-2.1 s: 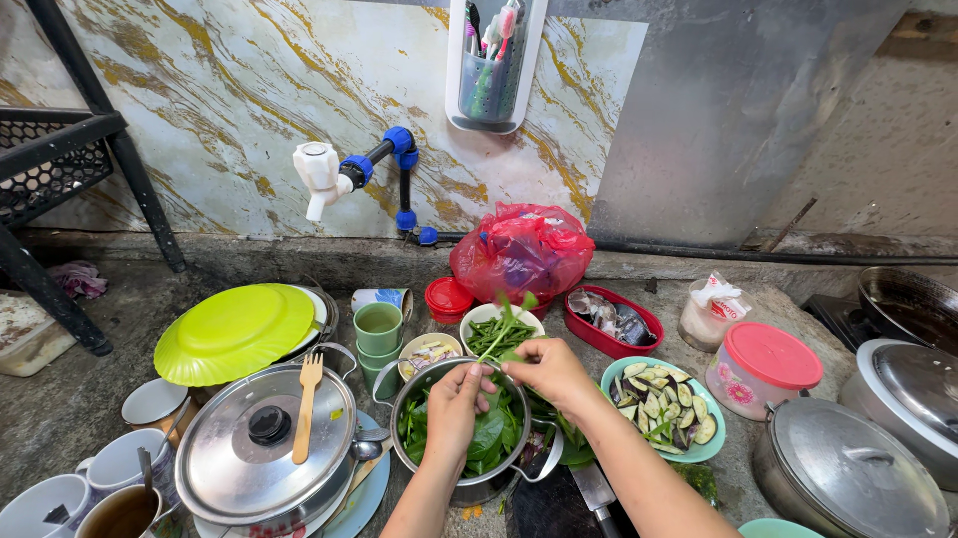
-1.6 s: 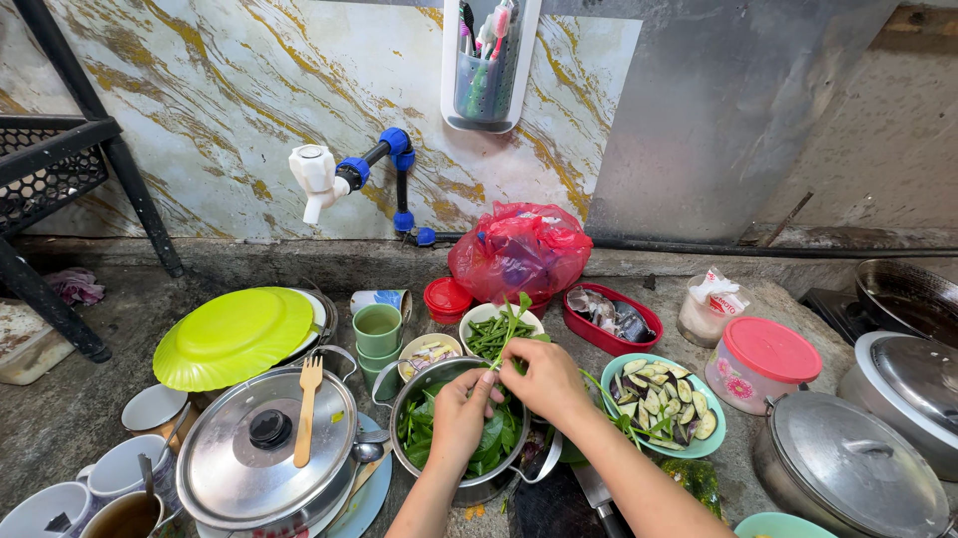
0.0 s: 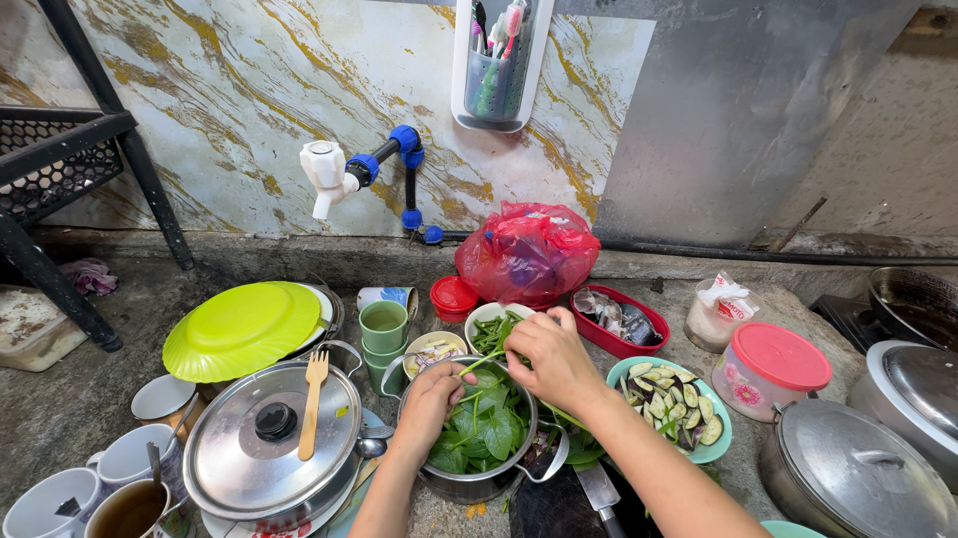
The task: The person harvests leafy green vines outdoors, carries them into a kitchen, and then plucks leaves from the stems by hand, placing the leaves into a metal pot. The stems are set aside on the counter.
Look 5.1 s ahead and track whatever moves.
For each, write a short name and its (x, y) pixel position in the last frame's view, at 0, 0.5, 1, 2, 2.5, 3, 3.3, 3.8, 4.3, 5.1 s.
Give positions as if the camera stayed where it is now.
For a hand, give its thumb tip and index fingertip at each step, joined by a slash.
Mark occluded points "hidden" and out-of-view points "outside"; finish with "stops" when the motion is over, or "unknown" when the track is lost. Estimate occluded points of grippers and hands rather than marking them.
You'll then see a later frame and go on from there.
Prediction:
open steel pot with two handles: (470, 430) (470, 430) (470, 430) (470, 430) (470, 430) (460, 429) (428, 447) (429, 454) stops
short leafy green vine: (481, 362) (482, 349) (452, 349) (464, 361) (495, 351) hidden hidden hidden hidden hidden
long thick green vine: hidden hidden hidden hidden hidden (583, 377) (565, 371) (604, 329) (588, 313) (550, 368)
left hand: (455, 379)/(472, 384) (453, 372)/(450, 372) (439, 368)/(432, 365) (456, 377)/(449, 372) (498, 355)/(495, 350) (524, 469)/(512, 446) (486, 495)/(476, 480) (534, 360)/(530, 318) (548, 353)/(550, 322) (504, 374)/(503, 365)
right hand: (512, 358)/(515, 354) (543, 316)/(533, 321) (493, 363)/(480, 362) (498, 340)/(492, 354) (509, 342)/(495, 340) (601, 357)/(595, 362) (571, 388)/(575, 385) (616, 341)/(616, 356) (612, 343)/(612, 365) (589, 367)/(584, 370)

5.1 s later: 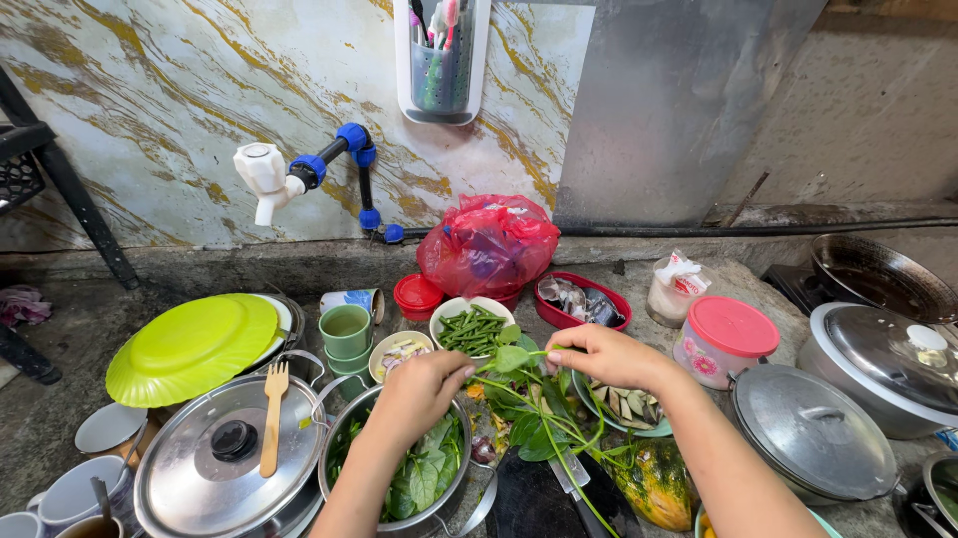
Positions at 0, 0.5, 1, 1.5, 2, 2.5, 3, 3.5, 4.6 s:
long thick green vine: (512, 357) (429, 309) (452, 313) (394, 312) (385, 323) (421, 331) (399, 351) (371, 348) (382, 320)
left hand: (465, 367)/(465, 358) (424, 340)/(439, 343) (444, 345)/(459, 349) (392, 348)/(408, 354) (382, 366)/(384, 369) (406, 363)/(418, 359) (398, 354)/(409, 358) (364, 356)/(383, 360) (371, 349)/(385, 368)
right hand: (550, 353)/(546, 355) (528, 357)/(522, 350) (467, 396)/(470, 388) (442, 389)/(439, 385) (437, 369)/(425, 335) (424, 364)/(423, 354) (419, 386)/(422, 385) (415, 414)/(412, 403) (419, 342)/(417, 349)

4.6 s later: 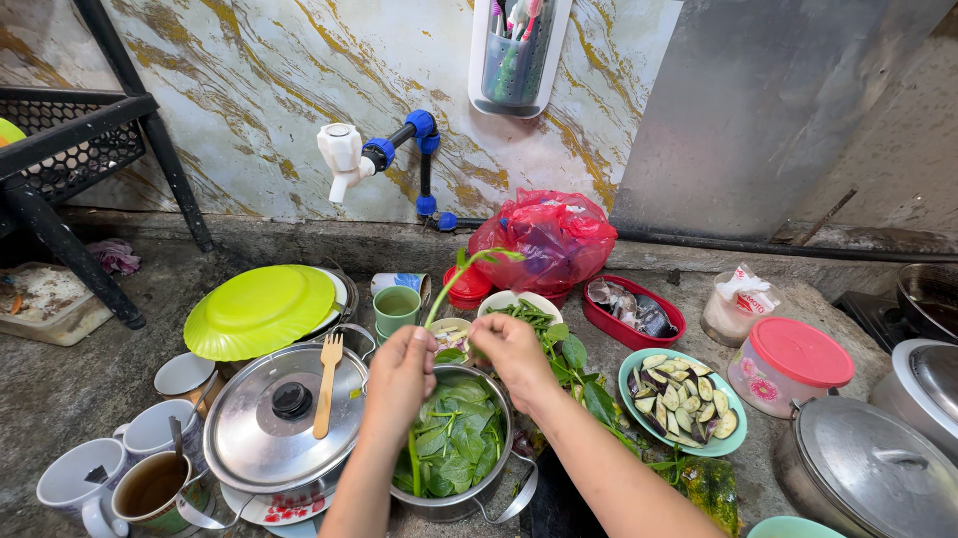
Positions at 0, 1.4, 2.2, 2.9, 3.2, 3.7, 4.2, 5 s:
long thick green vine: (437, 305) (459, 332) (466, 338) (455, 335) (456, 339) (431, 339) (430, 354) (461, 362)
left hand: (424, 332)/(435, 352) (420, 362)/(425, 384) (426, 370)/(429, 391) (415, 363)/(418, 385) (425, 355)/(427, 377) (408, 360)/(412, 379) (411, 367)/(416, 387) (445, 373)/(447, 391)
right hand: (470, 331)/(466, 337) (509, 333)/(512, 329) (523, 308)/(515, 321) (488, 329)/(487, 309) (492, 339)/(495, 336) (490, 354)/(481, 355) (467, 396)/(459, 399) (487, 358)/(488, 358)

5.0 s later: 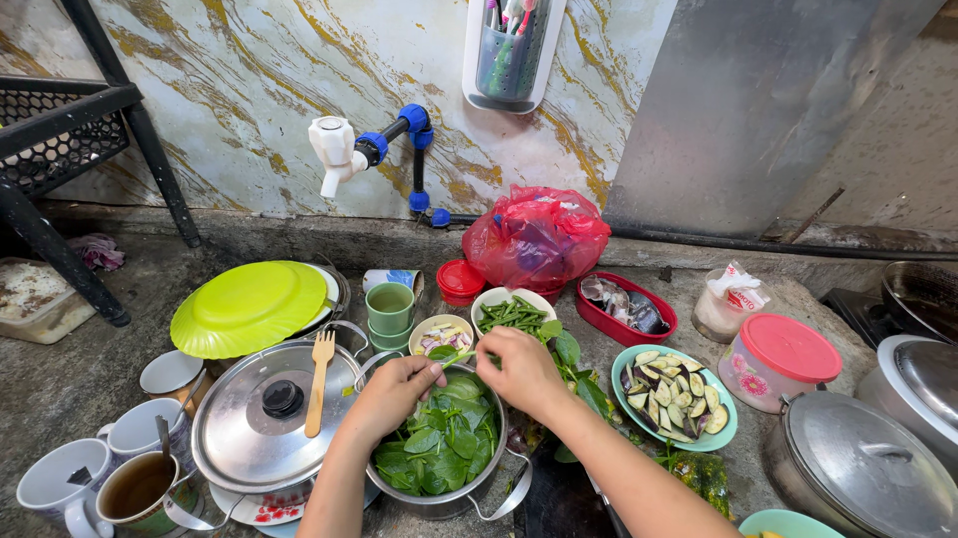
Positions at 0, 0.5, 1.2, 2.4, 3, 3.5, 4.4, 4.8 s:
long thick green vine: (455, 359) (421, 294) (498, 336) (501, 305) hidden hidden hidden hidden
thin leafy green vine: hidden hidden (564, 402) (545, 385) (581, 350) (582, 348) (568, 387) (566, 414)
left hand: (439, 369)/(440, 388) (417, 318)/(414, 309) (503, 346)/(487, 315) (517, 359)/(518, 349) (533, 372)/(531, 356) (559, 398)/(549, 394) (557, 379)/(551, 385) (556, 408)/(559, 392)
right hand: (481, 354)/(482, 354) (468, 387)/(453, 377) (590, 411)/(605, 421) (578, 398)/(594, 401) (640, 363)/(637, 371) (636, 360)/(636, 371) (575, 375)/(574, 368) (527, 354)/(522, 344)

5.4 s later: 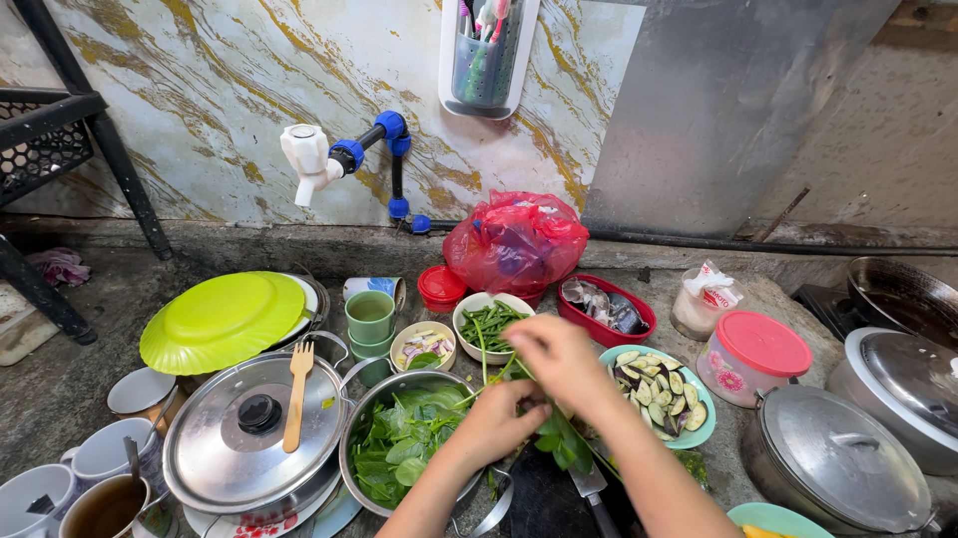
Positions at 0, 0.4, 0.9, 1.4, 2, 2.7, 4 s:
open steel pot with two handles: (413, 445) (413, 445) (413, 445) (413, 445) (413, 445) (467, 407) (462, 411)
thin leafy green vine: (542, 409) (553, 377) (503, 364) (442, 326) (423, 351) (444, 304) (453, 333)
left hand: (545, 414)/(538, 398) (567, 412)/(562, 399) (494, 361)/(492, 370) (422, 346)/(433, 346) (401, 375)/(411, 380) (432, 345)/(447, 341) (440, 373)/(449, 342)
right hand: (516, 340)/(511, 333) (559, 371)/(554, 380) (520, 365)/(512, 356) (447, 372)/(444, 341) (408, 387)/(412, 385) (480, 337)/(472, 341) (456, 375)/(458, 358)

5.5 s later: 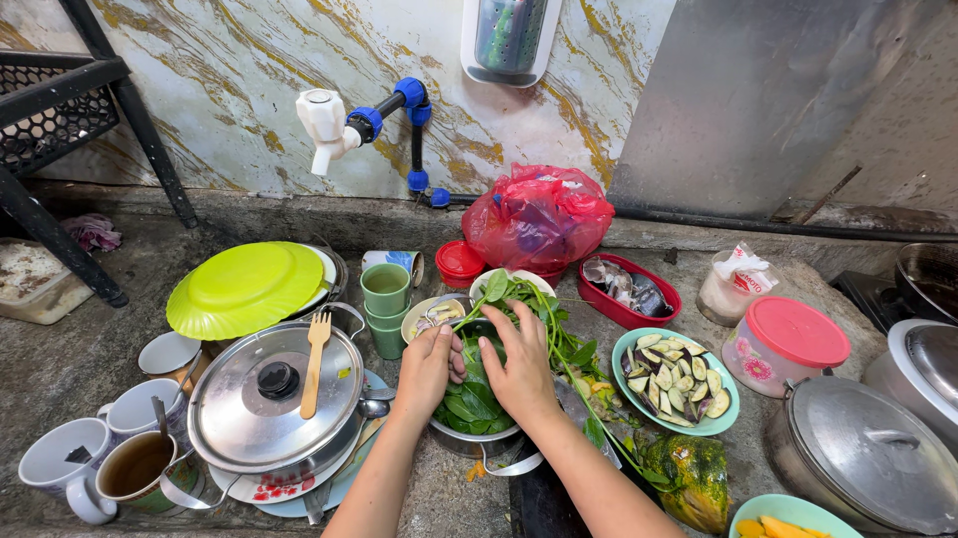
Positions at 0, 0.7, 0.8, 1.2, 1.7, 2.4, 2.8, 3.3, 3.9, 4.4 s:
thin leafy green vine: (479, 303) (494, 327) (477, 331) (459, 311) (477, 315) (486, 331) (481, 333) (481, 341) (483, 336) (474, 328)
left hand: (446, 327)/(459, 348) (468, 342)/(466, 344) (454, 329)/(461, 344) (459, 339)/(468, 334) (462, 337)/(464, 344) (468, 343)/(472, 340) (464, 338)/(467, 335) (461, 339)/(463, 336) (470, 350)/(469, 345) (459, 341)/(458, 336)
right hand: (483, 344)/(488, 309) (493, 346)/(495, 347) (494, 343)/(496, 343) (488, 341)/(495, 307) (494, 333)/(503, 308) (500, 339)/(501, 326) (503, 331)/(496, 323) (506, 329)/(494, 342) (491, 349)/(493, 348) (495, 346)/(493, 324)

